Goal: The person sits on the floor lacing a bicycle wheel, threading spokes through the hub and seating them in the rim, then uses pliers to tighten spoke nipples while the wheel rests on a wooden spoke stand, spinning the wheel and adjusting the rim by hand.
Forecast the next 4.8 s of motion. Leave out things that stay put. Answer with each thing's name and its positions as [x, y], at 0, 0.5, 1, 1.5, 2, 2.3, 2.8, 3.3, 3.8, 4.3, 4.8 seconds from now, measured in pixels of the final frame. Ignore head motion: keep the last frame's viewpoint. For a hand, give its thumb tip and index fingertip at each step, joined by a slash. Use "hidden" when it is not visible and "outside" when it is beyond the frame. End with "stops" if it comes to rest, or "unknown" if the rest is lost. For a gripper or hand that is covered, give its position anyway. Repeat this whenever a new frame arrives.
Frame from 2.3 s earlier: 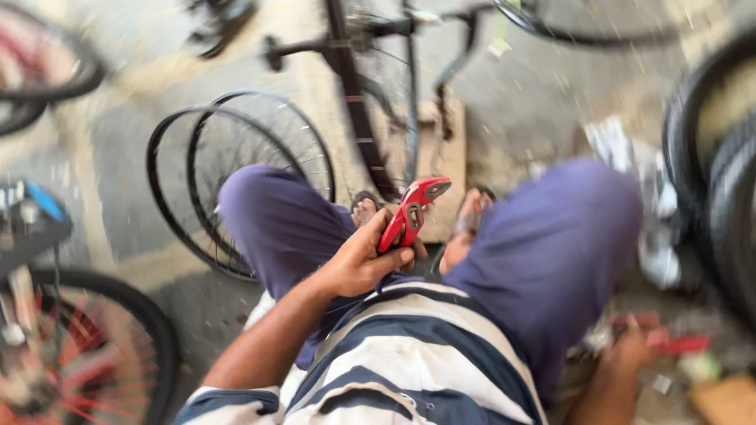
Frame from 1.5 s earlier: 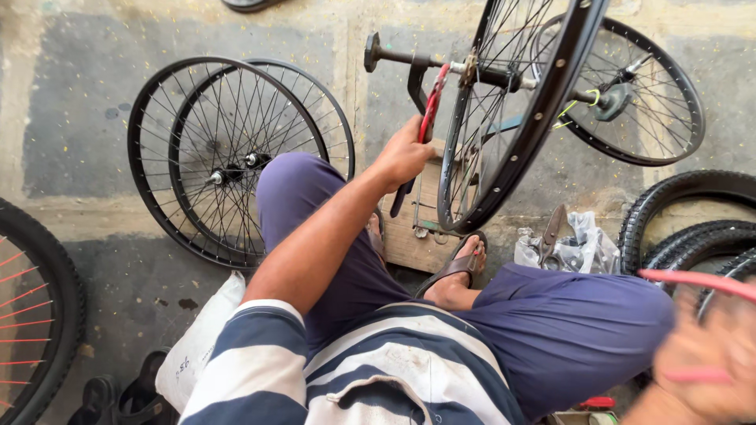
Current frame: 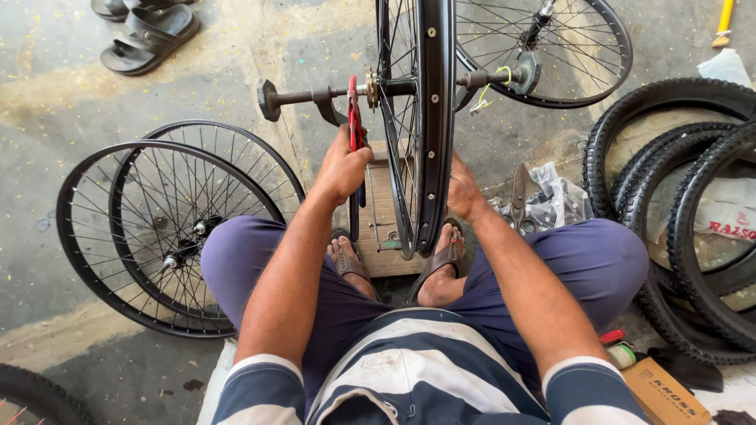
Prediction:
red and blue water pump pliers: [354, 139] [356, 142] [364, 144] [361, 143] [359, 144] [360, 142] [330, 179] [492, 282] [560, 241] [550, 230] [516, 224]
pink-handled combination pliers: hidden hidden [482, 195] [473, 197] [465, 200] [474, 185] [504, 234] [515, 241] [525, 248] [523, 251] [509, 255]
left hand: [367, 150]/[361, 137] [367, 158]/[364, 143] [374, 158]/[367, 137] [373, 156]/[364, 136] [369, 158]/[362, 134] [368, 155]/[362, 132] [356, 197]/[349, 184] [492, 333]/[459, 264] [410, 184]/[393, 158] [410, 187]/[396, 159] [403, 236]/[384, 202]
right hand: [429, 170]/[418, 147] [423, 157]/[430, 114] [454, 154]/[445, 162] [437, 162]/[428, 147] [433, 172]/[430, 171] [453, 149]/[439, 153] [521, 220]/[497, 237] [441, 323]/[447, 270] [483, 296]/[495, 257] [487, 283]/[499, 249] [487, 285]/[487, 251]

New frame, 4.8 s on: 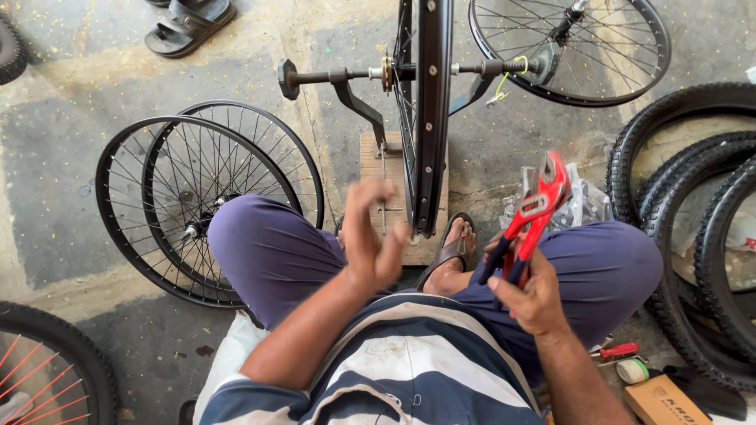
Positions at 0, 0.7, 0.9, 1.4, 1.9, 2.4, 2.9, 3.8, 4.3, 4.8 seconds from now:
red and blue water pump pliers: [528, 222] [333, 226] [355, 240] [359, 241] [387, 255] [368, 262] [359, 254] [340, 197] [383, 134] [390, 129]
pink-handled combination pliers: [520, 254] [460, 159] [448, 132] [447, 142] [479, 128] [483, 194] [493, 193] [493, 193] [580, 208] outside
left hand: [410, 222]/[394, 188] [376, 222]/[360, 213] [390, 232]/[373, 226] [394, 231]/[375, 224] [403, 241]/[390, 230] [393, 254]/[377, 249] [388, 260]/[383, 239] [360, 218]/[349, 188] [401, 158]/[386, 148] [405, 152]/[391, 145]
right hand: [493, 281]/[496, 247] [442, 194]/[448, 177] [432, 162]/[449, 147] [431, 157]/[446, 143] [457, 157]/[472, 141] [460, 198]/[489, 190] [462, 257]/[473, 242] [507, 188]/[515, 183] [604, 211]/[597, 201] outside

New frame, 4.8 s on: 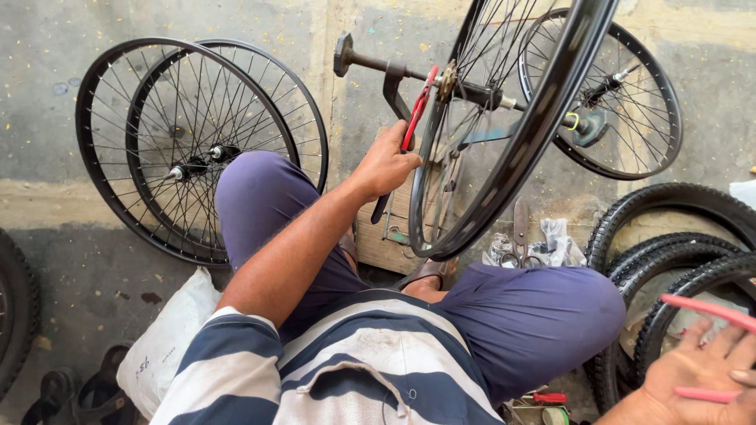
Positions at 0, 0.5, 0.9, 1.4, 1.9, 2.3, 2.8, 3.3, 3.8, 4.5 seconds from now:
red and blue water pump pliers: [410, 132] [409, 130] [394, 133] [392, 131] [394, 134] [394, 137] [396, 133] [400, 135] [397, 133] [386, 126]
pink-handled combination pliers: [721, 345] [666, 276] [499, 221] hidden hidden hidden [477, 152] [514, 200] [506, 203] [497, 207]
left hand: [417, 159]/[405, 147] [416, 159]/[403, 148] [405, 156]/[401, 120] [397, 152]/[396, 124] [397, 156]/[397, 127] [399, 156]/[398, 122] [399, 155]/[398, 121] [403, 150]/[403, 117] [398, 151]/[399, 120] [395, 156]/[402, 125]
right hand: [747, 398]/[726, 379] [636, 318]/[669, 263] [470, 236]/[487, 191] [449, 180]/[454, 151] [451, 181]/[451, 158] [443, 185]/[450, 163] [448, 174]/[454, 150] [490, 185]/[473, 182] [458, 181]/[458, 160] [474, 220]/[476, 195]

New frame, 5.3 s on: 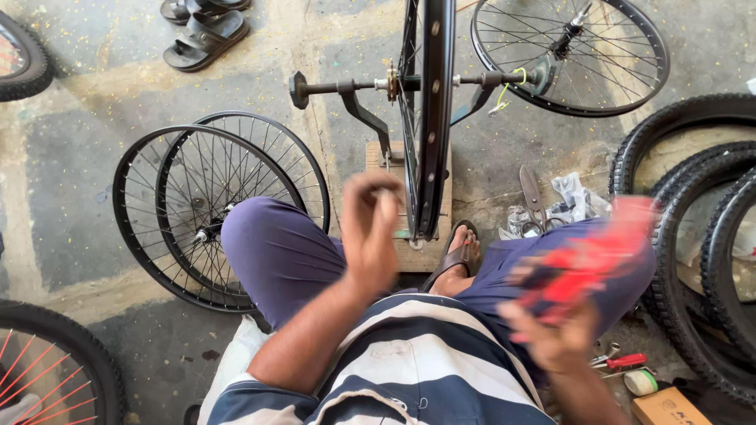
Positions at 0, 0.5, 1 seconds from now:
red and blue water pump pliers: [579, 267] [643, 233] hidden
pink-handled combination pliers: [565, 295] [643, 306] hidden
left hand: [391, 195]/[391, 177] [424, 199]/[407, 170] [417, 191]/[398, 163]
right hand: [508, 311]/[537, 270] [586, 304]/[615, 294] [527, 309]/[537, 305]

